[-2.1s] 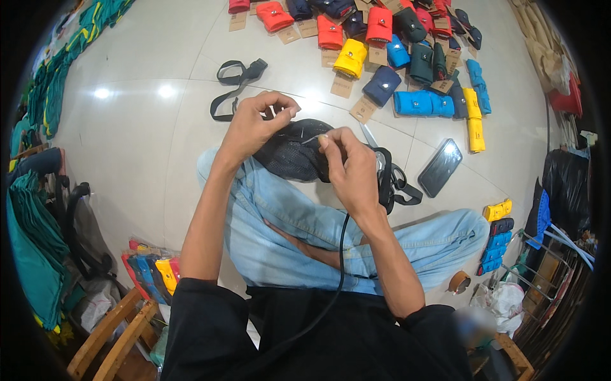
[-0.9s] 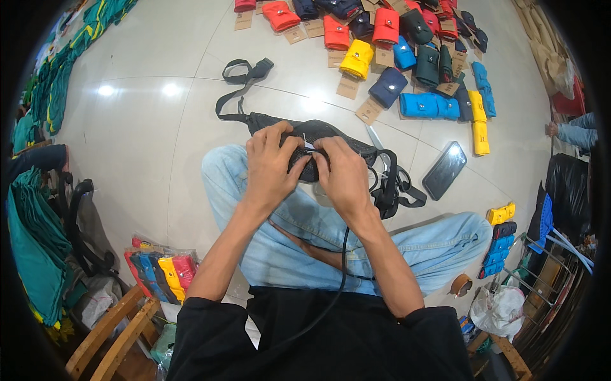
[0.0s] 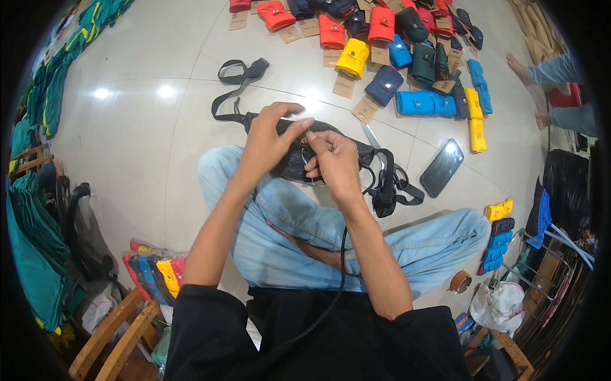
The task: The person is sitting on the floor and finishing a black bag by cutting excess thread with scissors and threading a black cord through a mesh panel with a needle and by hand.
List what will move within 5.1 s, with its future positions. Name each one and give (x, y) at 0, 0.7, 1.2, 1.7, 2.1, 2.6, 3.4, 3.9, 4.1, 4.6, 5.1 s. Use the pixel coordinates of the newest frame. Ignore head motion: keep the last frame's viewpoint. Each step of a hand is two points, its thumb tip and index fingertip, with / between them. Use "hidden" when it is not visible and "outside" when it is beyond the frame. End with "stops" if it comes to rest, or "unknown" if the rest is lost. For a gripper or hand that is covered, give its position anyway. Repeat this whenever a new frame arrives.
needle with white thread: (305, 140) (305, 133) (304, 132) (302, 132) (305, 139) (310, 139) (301, 133) (299, 127) stops
left hand: (305, 125)/(298, 111) (311, 110)/(306, 117) (312, 109)/(307, 117) (311, 109)/(306, 118) (300, 128)/(306, 112) (303, 129)/(304, 115) (296, 113)/(291, 116) stops
right hand: (310, 133)/(304, 145) (311, 125)/(303, 135) (310, 124)/(302, 134) (308, 124)/(300, 133) (315, 128)/(310, 137) (314, 138)/(303, 143) (305, 125)/(296, 133) (303, 122)/(295, 129) stops

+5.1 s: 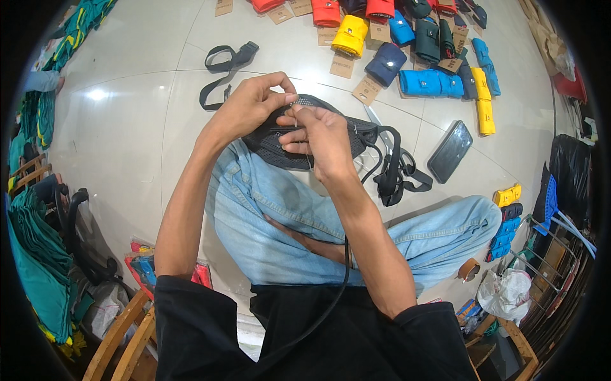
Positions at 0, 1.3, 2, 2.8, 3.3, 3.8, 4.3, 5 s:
right hand: (298, 106)/(288, 113) (302, 108)/(289, 117) (303, 113)/(291, 117) (306, 110)/(297, 121) (307, 109)/(296, 120) (303, 110)/(298, 121) (304, 115)/(302, 120) (306, 110)/(304, 116)

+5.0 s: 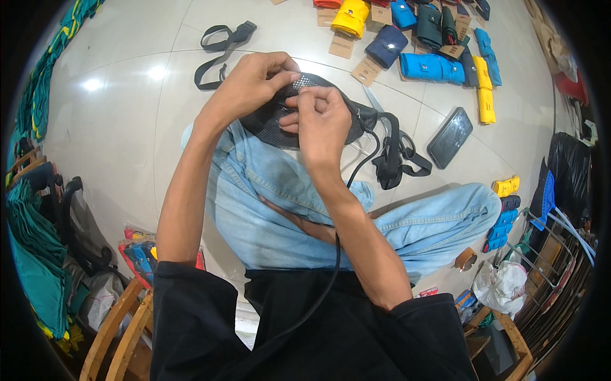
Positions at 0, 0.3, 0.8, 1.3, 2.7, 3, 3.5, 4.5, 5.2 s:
needle with white thread: (301, 90) (301, 89) (300, 88) (301, 86) (307, 85) (299, 92) (307, 128) (303, 107) (299, 103)
left hand: (293, 78)/(291, 78) (294, 80)/(289, 79) (295, 80)/(289, 79) (295, 77)/(297, 82) (302, 72)/(298, 82) (289, 89)/(301, 105) (291, 115)/(303, 117) (300, 114)/(308, 120) (298, 104)/(308, 100)
right hand: (304, 88)/(302, 94) (304, 87)/(302, 93) (304, 87)/(300, 92) (304, 85)/(300, 93) (309, 92)/(310, 91) (313, 97)/(310, 95) (325, 111)/(318, 97) (319, 66)/(318, 78) (311, 101)/(320, 96)

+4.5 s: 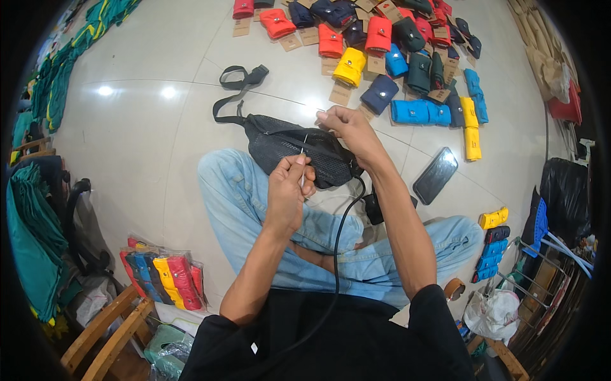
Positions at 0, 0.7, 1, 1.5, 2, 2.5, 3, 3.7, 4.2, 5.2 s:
needle with white thread: (304, 149) (300, 146) (306, 144) (290, 147) (297, 148) (301, 154) (301, 155) (306, 153) (305, 148) (305, 157)
left hand: (301, 155)/(307, 160) (299, 146)/(307, 143) (308, 149)/(309, 149) (295, 154)/(301, 158) (294, 150)/(295, 160) (296, 152)/(297, 151) (296, 149)/(305, 154) (292, 159)/(301, 164) (302, 157)/(309, 152) (300, 156)/(300, 151)
right hand: (319, 114)/(318, 123) (309, 146)/(317, 141) (303, 135)/(308, 133) (306, 160)/(301, 152) (311, 158)/(304, 153) (312, 156)/(308, 151) (309, 162)/(307, 149) (328, 130)/(331, 133) (304, 144)/(308, 142) (315, 159)/(314, 155)

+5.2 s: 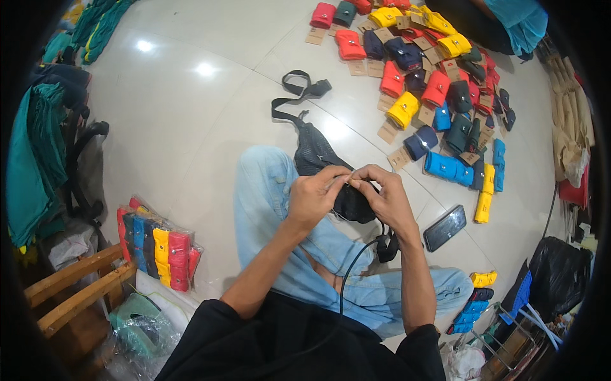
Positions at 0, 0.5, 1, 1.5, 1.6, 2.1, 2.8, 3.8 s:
black-handled scissors: (406, 204) (406, 204) (406, 204) (406, 204) (406, 204) (406, 204) (402, 210) (357, 257)
needle with white thread: (347, 180) (346, 183) (350, 178) (351, 174) (353, 172) (348, 177) (343, 177) (325, 185)
left hand: (343, 177)/(343, 173) (343, 175)/(343, 179) (344, 175)/(347, 178) (346, 173)/(349, 179) (342, 172)/(344, 177) (339, 184)/(338, 183) (347, 174)/(349, 169) (324, 177)/(314, 192)
right hand: (357, 185)/(356, 180) (356, 188)/(357, 181) (363, 176)/(363, 168) (357, 174)/(360, 171) (362, 167)/(365, 169) (403, 170)/(397, 168) (399, 231)/(407, 219) (373, 269)/(340, 254)

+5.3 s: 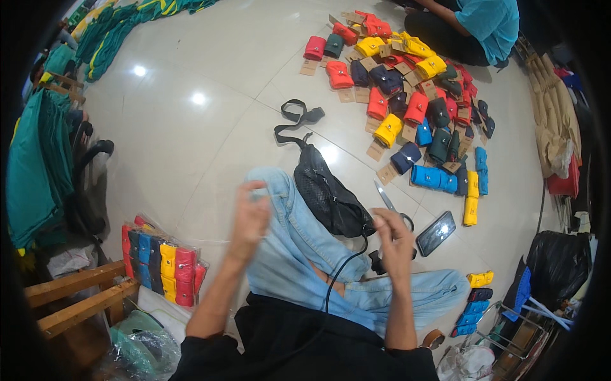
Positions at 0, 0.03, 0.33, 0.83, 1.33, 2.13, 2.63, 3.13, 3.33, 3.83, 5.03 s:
black mesh waist bag: (330, 194) (330, 194) (330, 194) (330, 194) (343, 185) (342, 184) (354, 223) (345, 220) (345, 223) stops
needle with white thread: hidden hidden (334, 191) (393, 210) (382, 191) (329, 144) (334, 206) (344, 170) (346, 166) (333, 173) (328, 176)
left hand: (259, 197)/(259, 182) (276, 197)/(277, 181) (336, 194)/(334, 178) (307, 152)/(313, 143) (305, 160)/(308, 154) (310, 152)/(307, 145) (333, 188)/(317, 195) (325, 184)/(314, 178) (325, 187)/(312, 182) (314, 183)/(311, 188) (316, 189)/(308, 184)
right hand: (376, 222)/(377, 211) (364, 222)/(363, 211) (342, 196)/(339, 190) (412, 175)/(405, 177) (376, 182)/(379, 186) (320, 153)/(332, 154) (327, 208)/(334, 206) (346, 169)/(347, 171) (348, 167)/(345, 167) (341, 170)/(340, 168) (336, 174)/(334, 175)

